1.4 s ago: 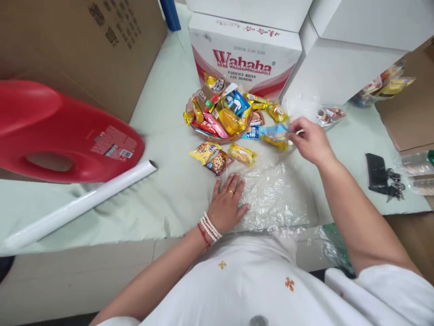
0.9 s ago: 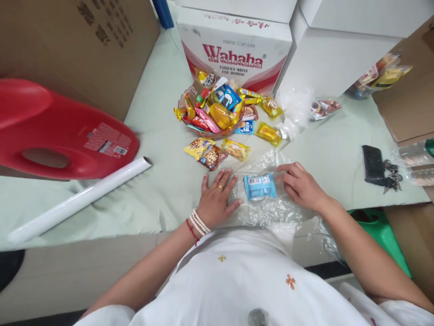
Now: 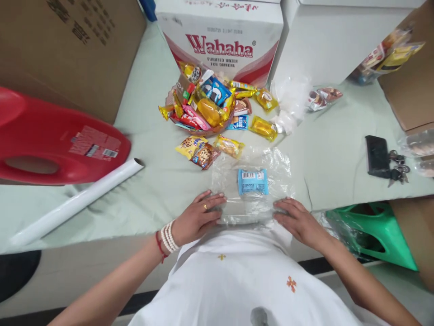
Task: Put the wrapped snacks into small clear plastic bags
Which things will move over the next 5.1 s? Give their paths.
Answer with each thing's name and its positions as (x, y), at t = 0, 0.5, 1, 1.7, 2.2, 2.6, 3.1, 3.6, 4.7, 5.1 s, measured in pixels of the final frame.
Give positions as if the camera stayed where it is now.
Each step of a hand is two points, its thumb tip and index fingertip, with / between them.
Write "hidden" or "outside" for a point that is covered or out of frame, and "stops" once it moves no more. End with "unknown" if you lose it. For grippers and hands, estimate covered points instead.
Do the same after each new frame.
light blue wrapped snack: (253, 181) (253, 181) (253, 181) (252, 180) (253, 180) (252, 178) (268, 181) (256, 171) (268, 159) (267, 167)
small clear plastic bag: (252, 187) (254, 174) (251, 175) (252, 178) (260, 181) (255, 178) (270, 179) (257, 170) (266, 159) (268, 167)
left hand: (216, 219)/(222, 218) (224, 169)/(221, 173) (215, 171)/(219, 162) (239, 192)/(252, 190) (240, 176)/(233, 184) (224, 183)/(222, 182) (259, 181)/(263, 177) (253, 179)/(249, 171) (259, 171)/(252, 148) (269, 172)/(264, 168)
right hand: (283, 222)/(274, 217) (286, 180)/(281, 178) (261, 157)/(258, 144) (260, 191)/(243, 186) (257, 193)/(242, 190) (258, 200)/(246, 192) (276, 184)/(273, 175) (261, 179)/(254, 177) (270, 169)/(266, 157) (276, 170)/(270, 161)

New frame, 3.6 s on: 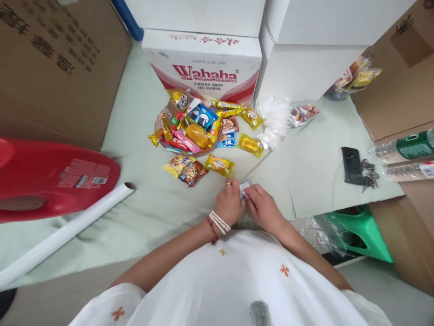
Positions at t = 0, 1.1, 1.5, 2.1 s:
light blue wrapped snack: (244, 189) (254, 179) (254, 186) hidden
small clear plastic bag: (245, 189) (253, 180) (254, 187) hidden
left hand: (242, 196)/(239, 188) (247, 191)/(240, 168) (256, 192)/(252, 186) (196, 217)/(195, 218)
right hand: (249, 198)/(243, 196) (257, 188)/(253, 176) (262, 189)/(257, 179) unknown

